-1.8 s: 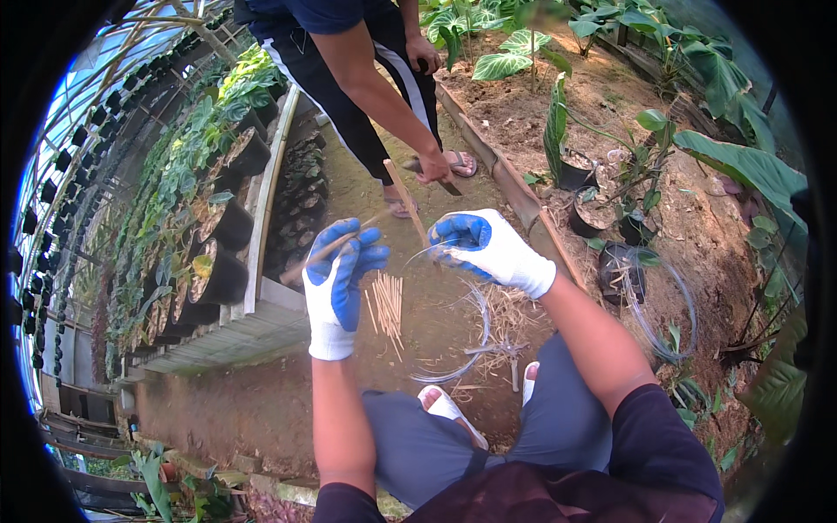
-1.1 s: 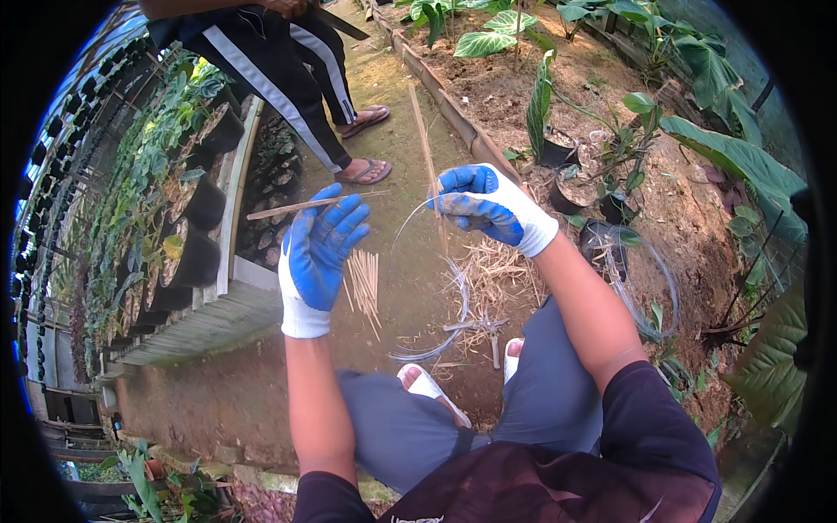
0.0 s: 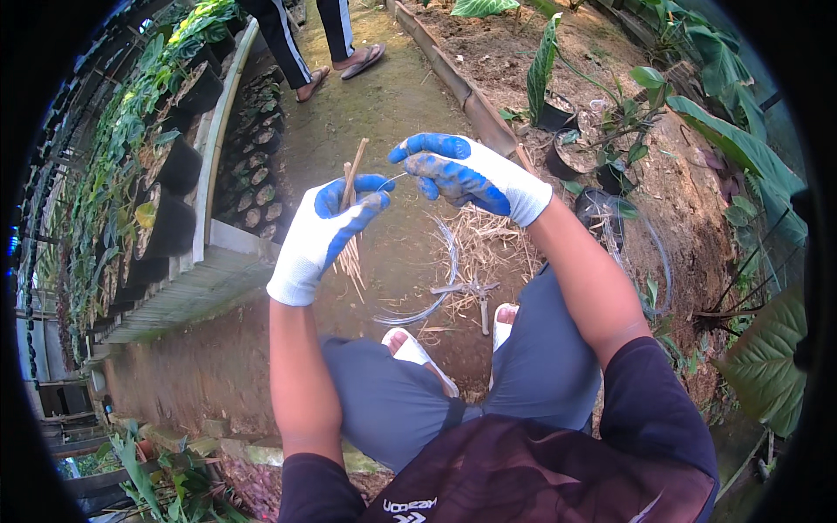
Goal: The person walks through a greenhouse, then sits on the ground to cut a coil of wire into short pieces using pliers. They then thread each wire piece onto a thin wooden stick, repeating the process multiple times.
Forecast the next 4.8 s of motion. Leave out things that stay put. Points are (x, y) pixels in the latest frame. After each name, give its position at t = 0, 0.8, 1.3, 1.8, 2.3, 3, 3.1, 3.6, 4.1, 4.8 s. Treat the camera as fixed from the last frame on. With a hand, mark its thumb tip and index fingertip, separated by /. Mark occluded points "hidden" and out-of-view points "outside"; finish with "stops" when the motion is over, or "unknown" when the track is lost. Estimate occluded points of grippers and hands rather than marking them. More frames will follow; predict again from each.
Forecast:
thin wire loop: (396, 177) (394, 137) (421, 168) (409, 203) (394, 196) (368, 199) (372, 200) (359, 197) (362, 200) (359, 209)
thin wooden stick: (349, 194) (327, 174) (373, 193) (402, 249) (430, 302) stops
thin wooden stick: (354, 170) (329, 149) (334, 144) (410, 191) (408, 172) (402, 183) (404, 185) (399, 187) (393, 194) (394, 197)
left hand: (380, 193)/(386, 190) (354, 160)/(369, 166) (342, 159)/(362, 151) (410, 196)/(419, 191) (396, 179)/(410, 175) (391, 195)/(388, 169) (391, 200)/(389, 174) (383, 200)/(377, 171) (386, 208)/(361, 156) (381, 225)/(362, 182)
right hand: (410, 159)/(396, 161) (437, 141)/(430, 126) (468, 135)/(454, 121) (441, 168)/(427, 157) (446, 162)/(438, 142) (436, 172)/(421, 159) (435, 174)/(422, 158) (437, 190)/(426, 154) (439, 199)/(430, 164) (441, 199)/(437, 171)

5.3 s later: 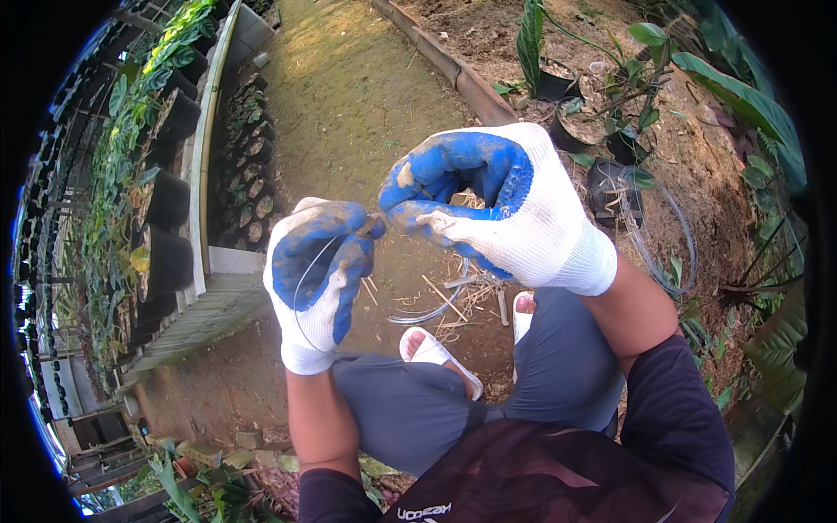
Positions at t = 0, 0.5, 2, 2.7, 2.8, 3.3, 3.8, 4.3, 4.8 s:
thin wire loop: (322, 254) (420, 414) (287, 163) (248, 178) (253, 174) (343, 173) (382, 179) (340, 226) (298, 148)
thin wooden stick: (443, 298) (443, 298) (443, 298) (375, 207) (351, 185) (348, 212) (407, 168) (365, 222) (264, 306)
thin wooden stick: (368, 225) (385, 244) (264, 223) (255, 247) (265, 241) (328, 215) (428, 242) (403, 258) (375, 227)
left hand: (360, 258)/(338, 213) (368, 271)/(358, 242) (236, 201)/(229, 179) (211, 234)/(200, 211) (220, 228)/(209, 204) (306, 197)/(304, 163) (366, 190)/(366, 167) (282, 194)/(295, 175) (271, 194)/(284, 178)
right hand: (414, 221)/(398, 194) (421, 234)/(409, 213) (437, 272)/(444, 272) (394, 215)/(391, 196) (368, 159)/(358, 151) (402, 167)/(374, 177) (406, 150)/(391, 159) (417, 156)/(398, 155) (396, 347)/(323, 233)

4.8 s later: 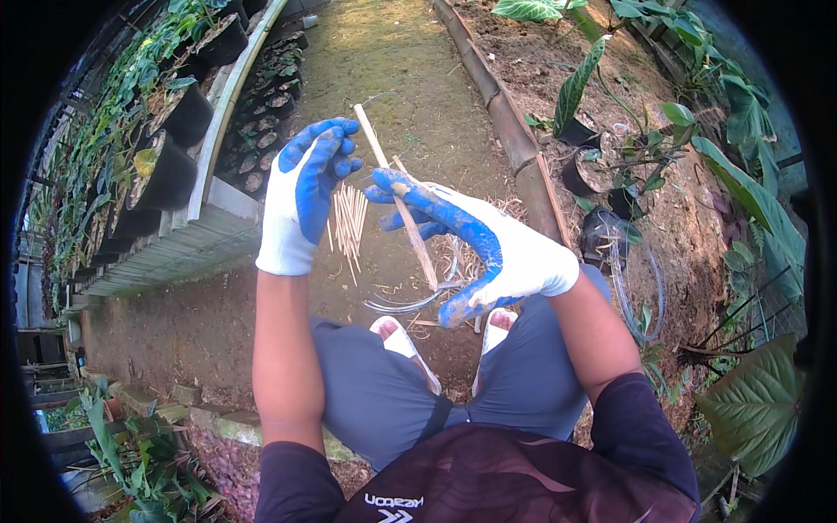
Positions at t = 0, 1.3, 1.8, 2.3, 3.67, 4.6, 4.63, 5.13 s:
thin wire loop: (371, 99) (394, 128) (391, 111) (393, 115) (427, 172) (428, 191) stops
thin wooden stick: (394, 194) (398, 156) (390, 171) (389, 170) (444, 181) stops
thin wooden stick: (416, 196) (414, 223) (401, 174) (402, 179) hidden (420, 256) stops
left hand: (330, 131)/(344, 123) (338, 136)/(336, 114) (343, 140)/(335, 117) (343, 144)/(334, 118) (407, 173)/(402, 150) (411, 182)/(402, 153) (410, 182)/(403, 154) (410, 187)/(411, 156)
right hand: (431, 303)/(391, 177) (431, 190)/(420, 171) (418, 211)/(402, 192) (419, 212)/(402, 193) (454, 210)/(450, 138) (460, 211)/(465, 148) (460, 212)/(464, 149) (452, 220)/(466, 151)

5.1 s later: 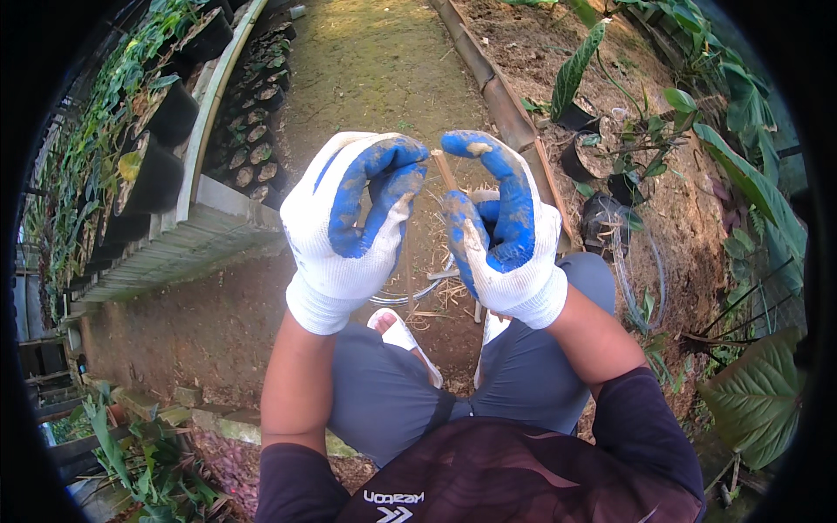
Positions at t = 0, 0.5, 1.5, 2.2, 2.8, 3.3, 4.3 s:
thin wire loop: (425, 189) (424, 195) hidden (434, 135) (444, 97) (441, 121) (329, 161)
thin wooden stick: (447, 177) (445, 173) (453, 179) (513, 136) (517, 122) (519, 131) (363, 172)
thin wooden stick: (415, 259) (412, 263) hidden (405, 202) (386, 150) (383, 168) (272, 176)
left hand: (405, 179)/(405, 146) (396, 172)/(399, 144) (414, 184)/(413, 154) (402, 188)/(346, 91) (377, 134)/(385, 116) (324, 124)/(372, 137) (279, 194)/(285, 172)
right hand: (451, 213)/(465, 138) (458, 204)/(462, 136) (462, 204)/(472, 142) (506, 152)/(525, 98) (517, 112)/(518, 89) (520, 113)/(503, 110) (428, 172)/(427, 132)

